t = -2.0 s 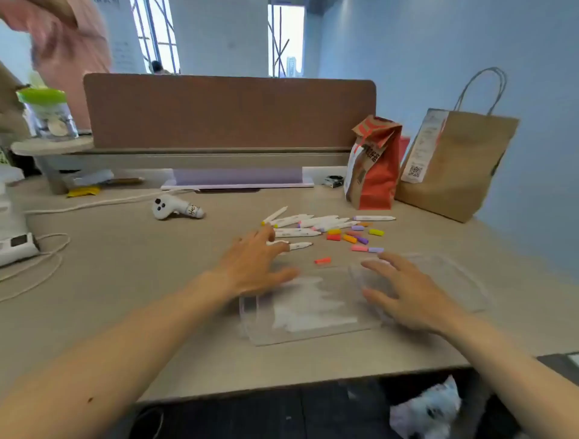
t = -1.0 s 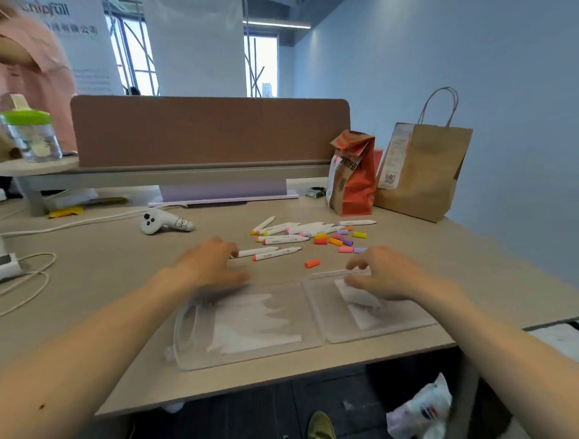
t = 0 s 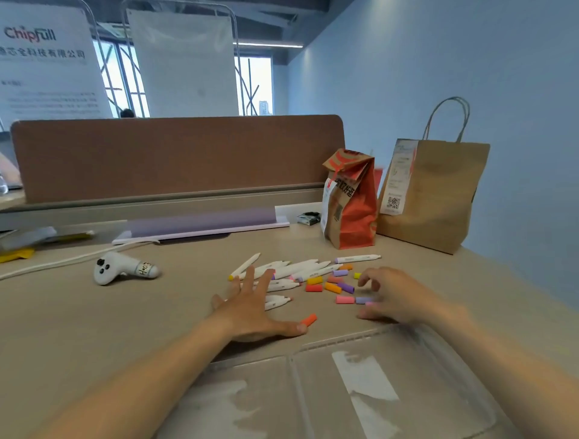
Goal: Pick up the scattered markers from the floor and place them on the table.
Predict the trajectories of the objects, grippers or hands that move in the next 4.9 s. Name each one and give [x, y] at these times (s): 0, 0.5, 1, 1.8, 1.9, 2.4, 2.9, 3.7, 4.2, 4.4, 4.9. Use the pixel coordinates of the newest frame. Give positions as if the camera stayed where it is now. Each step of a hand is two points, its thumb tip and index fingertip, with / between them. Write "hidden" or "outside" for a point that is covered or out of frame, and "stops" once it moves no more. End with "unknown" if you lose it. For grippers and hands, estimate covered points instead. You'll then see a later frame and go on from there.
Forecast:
pile of white markers with warm-colored ends: [285, 276] [290, 276] [301, 274] [353, 270] [359, 270] [382, 272] [375, 272] [388, 273] [383, 277] stops
pile of pink, orange and purple caps: [337, 286] [334, 287] [334, 285] [375, 283] [384, 285] [408, 285] [414, 286] [418, 280] [425, 290] stops
left hand: [305, 326]/[272, 268] [299, 302]/[266, 254] [310, 301]/[283, 251] [371, 301]/[351, 249] [379, 301]/[360, 250] [402, 299]/[380, 257] [362, 294]/[358, 278] [363, 284]/[355, 275] [355, 281]/[353, 286] [399, 331]/[382, 341] outside
right hand: [353, 313]/[356, 287] [335, 302]/[342, 300] [346, 291]/[353, 291] [400, 292]/[401, 288] [403, 292]/[404, 290] [418, 285]/[421, 280] [421, 313]/[436, 317] [404, 302]/[432, 316] [453, 320]/[489, 353] [513, 375]/[578, 430] unknown

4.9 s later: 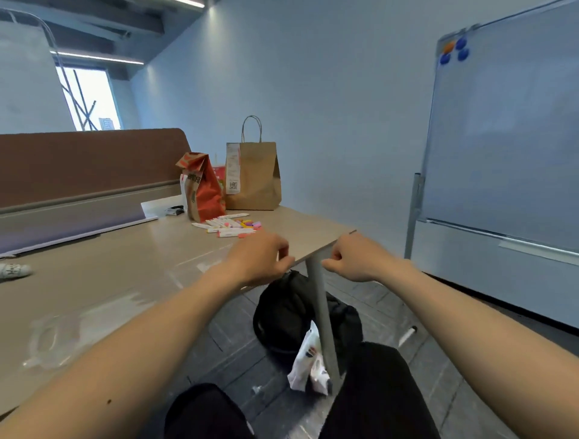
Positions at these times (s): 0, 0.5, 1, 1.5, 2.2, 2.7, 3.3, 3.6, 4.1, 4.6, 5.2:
left hand: [295, 256]/[283, 262] [359, 314]/[347, 317] [381, 376]/[371, 376] [355, 437]/[350, 437] outside outside outside outside outside outside outside
right hand: [323, 261]/[348, 265] [394, 313]/[418, 322] [433, 400]/[454, 411] outside outside outside outside outside outside outside outside

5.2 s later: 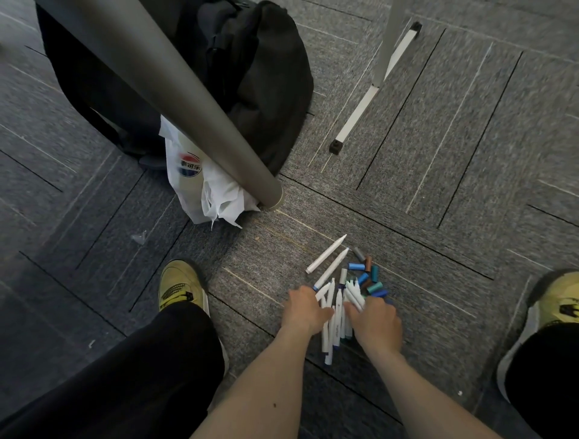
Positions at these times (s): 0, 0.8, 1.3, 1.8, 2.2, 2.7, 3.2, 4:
bunch of white markers with blue and brown ends: [324, 300] [319, 306] [306, 307] [309, 307] [321, 310] [310, 292] [315, 258] [326, 252]
bunch of white markers with green, black and blue ends: [355, 299] [371, 300] [360, 300] [359, 303] [366, 313] [364, 309] [371, 295] [390, 267]
left hand: [329, 308]/[315, 310] [327, 304]/[321, 307] [314, 306]/[309, 303] [331, 318]/[311, 322] [342, 329]/[315, 327] [315, 292]/[311, 300] [322, 262]/[306, 248] [323, 262]/[313, 259]
right hand: [347, 298]/[361, 312] [362, 306]/[357, 309] [342, 300]/[357, 313] [349, 306]/[365, 309] [355, 314]/[373, 317] [356, 313]/[369, 317] [361, 297]/[371, 305] [376, 258]/[376, 263]

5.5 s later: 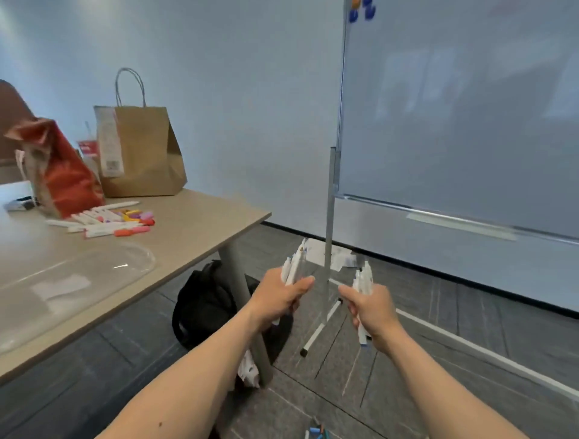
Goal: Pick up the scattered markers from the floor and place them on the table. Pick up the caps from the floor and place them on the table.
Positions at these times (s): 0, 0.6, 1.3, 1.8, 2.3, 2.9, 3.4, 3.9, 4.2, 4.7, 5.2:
bunch of white markers with blue and brown ends: [290, 274] [43, 211] outside outside outside outside outside outside outside outside outside
bunch of white markers with green, black and blue ends: [364, 295] [242, 217] outside outside outside outside outside outside outside outside outside
left hand: [315, 278]/[300, 290] [157, 199]/[141, 234] outside outside outside outside outside outside outside outside [37, 261]/[2, 274]
right hand: [339, 288]/[350, 304] [233, 218]/[242, 234] outside outside outside outside outside outside outside outside [58, 284]/[66, 293]

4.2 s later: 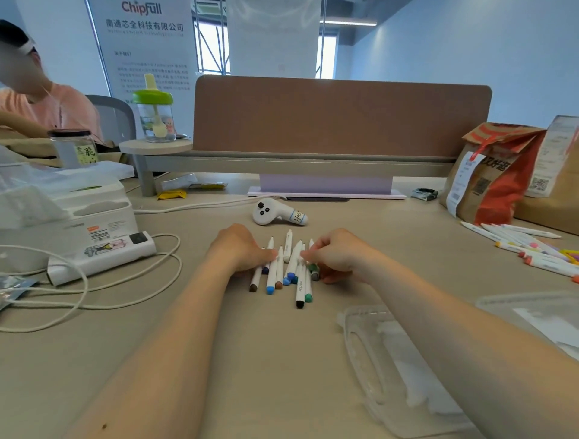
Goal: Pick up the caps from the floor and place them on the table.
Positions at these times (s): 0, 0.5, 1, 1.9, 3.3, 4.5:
bunch of white markers with blue and brown ends: [271, 270] [291, 286] [291, 286] hidden hidden hidden
bunch of white markers with green, black and blue ends: [304, 274] [314, 288] [314, 288] hidden hidden hidden
left hand: [277, 249]/[255, 256] [352, 237]/[337, 248] outside outside outside outside
right hand: [302, 256]/[310, 258] [424, 269]/[422, 277] outside outside outside outside

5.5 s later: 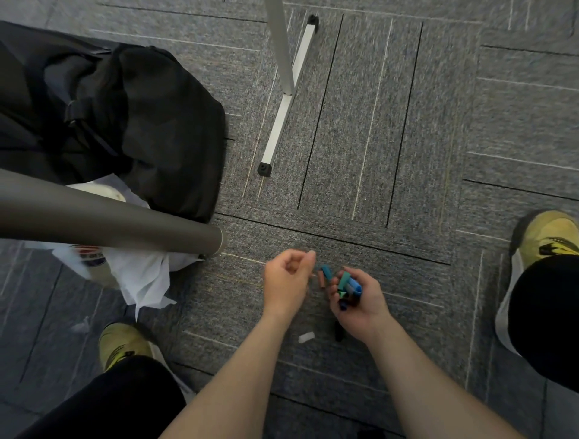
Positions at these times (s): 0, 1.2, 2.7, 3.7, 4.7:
bunch of blue and green caps: [348, 290] [393, 316] [405, 289] [423, 288] hidden
small bunch of gray, black, brown and teal caps: [324, 275] [334, 318] [314, 259] [361, 224] hidden
left hand: [314, 255]/[313, 264] [338, 315]/[335, 320] [316, 258]/[325, 262] [369, 222]/[352, 222] unknown
right hand: [339, 270]/[336, 275] [384, 299]/[381, 303] [396, 270]/[390, 271] [416, 269]/[413, 270] unknown

